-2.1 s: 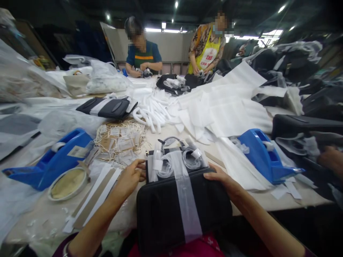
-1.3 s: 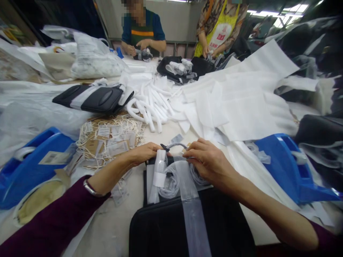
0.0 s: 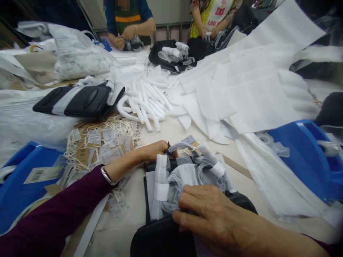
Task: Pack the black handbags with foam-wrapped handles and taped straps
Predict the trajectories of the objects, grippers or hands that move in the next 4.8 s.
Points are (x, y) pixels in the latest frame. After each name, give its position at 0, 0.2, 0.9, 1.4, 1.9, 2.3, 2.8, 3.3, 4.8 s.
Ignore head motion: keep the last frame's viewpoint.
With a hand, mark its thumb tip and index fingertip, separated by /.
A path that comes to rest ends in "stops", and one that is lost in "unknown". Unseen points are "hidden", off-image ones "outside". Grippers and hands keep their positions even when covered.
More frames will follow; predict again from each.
black handbag with translucent paper band: (192, 214) (192, 213) (193, 214) (202, 232) (209, 240) (204, 256) (198, 256) (199, 254) outside
left hand: (173, 162)/(175, 166) (172, 163)/(172, 165) (172, 165)/(173, 168) (165, 180)/(174, 179) (181, 238)/(205, 227) (179, 237)/(201, 222) (179, 240)/(201, 227) (178, 236)/(202, 225) (187, 249)/(205, 231)
right hand: (185, 225)/(177, 224) (186, 224)/(177, 222) (192, 221)/(182, 222) (232, 227)/(224, 231) outside outside outside outside (218, 224)/(209, 220)

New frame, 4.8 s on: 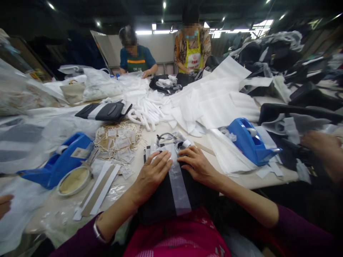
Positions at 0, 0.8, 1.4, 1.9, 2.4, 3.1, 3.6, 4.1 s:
black handbag with translucent paper band: (174, 178) (177, 169) (175, 171) (172, 173) (175, 179) stops
left hand: (165, 171)/(174, 164) (169, 179)/(182, 170) unknown

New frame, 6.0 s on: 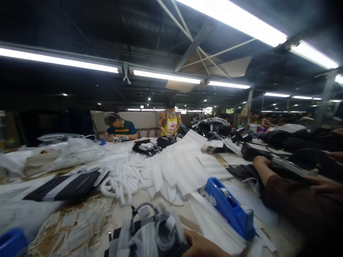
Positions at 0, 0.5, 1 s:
black handbag with translucent paper band: hidden (149, 238) outside

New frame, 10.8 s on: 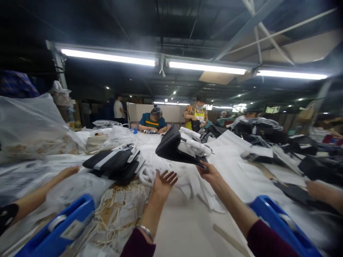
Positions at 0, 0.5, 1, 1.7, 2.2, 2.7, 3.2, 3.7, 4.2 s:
black handbag with white foam sheet and wrapped handles: (181, 146) outside outside outside outside outside outside outside outside
left hand: (159, 169)/(168, 170) outside outside outside/(148, 233) outside/(159, 230) outside/(152, 228) (165, 250)/(151, 224) outside/(148, 231) outside/(146, 232)

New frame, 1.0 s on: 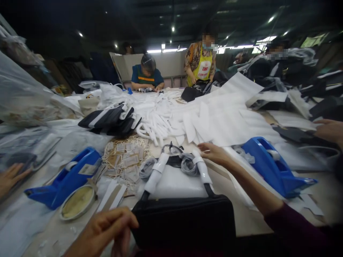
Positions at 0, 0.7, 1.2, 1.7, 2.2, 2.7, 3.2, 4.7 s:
black handbag with white foam sheet and wrapped handles: (180, 203) (179, 200) stops
left hand: (135, 216)/(138, 224) (149, 186)/(143, 169) (157, 182)/(153, 166) (157, 182)/(146, 165) (157, 177)/(146, 164) (149, 184)/(143, 167) (148, 189)/(143, 168) (151, 185)/(142, 167)
right hand: (202, 159)/(200, 149) (212, 187)/(206, 175) (206, 185)/(203, 176) (201, 179)/(198, 168) (197, 169)/(202, 159) (205, 184)/(203, 187) (204, 183)/(200, 182) (202, 187)/(204, 189)

